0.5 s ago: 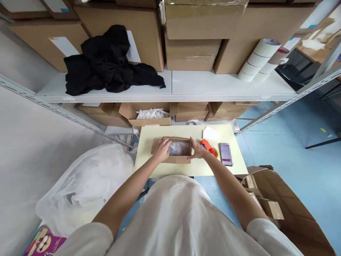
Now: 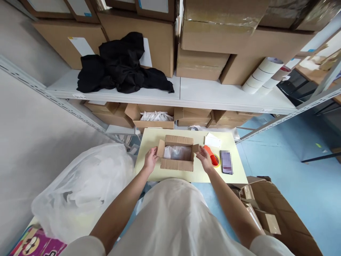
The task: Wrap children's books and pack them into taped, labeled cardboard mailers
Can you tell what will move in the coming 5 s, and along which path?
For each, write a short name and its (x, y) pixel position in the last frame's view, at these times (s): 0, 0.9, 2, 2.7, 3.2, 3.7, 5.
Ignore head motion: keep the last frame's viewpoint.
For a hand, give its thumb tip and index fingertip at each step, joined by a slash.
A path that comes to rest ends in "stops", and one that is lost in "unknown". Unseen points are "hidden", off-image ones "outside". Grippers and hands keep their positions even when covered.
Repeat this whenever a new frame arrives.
small cardboard box: (177, 153) (177, 149) (177, 152) (182, 152) (181, 154) (173, 157) (170, 156)
orange and blue tape dispenser: (212, 156) (212, 156) (212, 156) (209, 154) (204, 151) (186, 151) (184, 150)
left hand: (152, 148)/(158, 148) (163, 154)/(163, 146) (164, 156)/(161, 148) (178, 163)/(176, 150) (178, 165)/(176, 151) (174, 166)/(173, 153) (171, 147)/(171, 149)
right hand: (197, 154)/(199, 146) (192, 154)/(192, 150) (190, 159)/(189, 149) (203, 158)/(205, 153) (207, 154)/(208, 156) (187, 143)/(194, 150) (185, 144)/(193, 151)

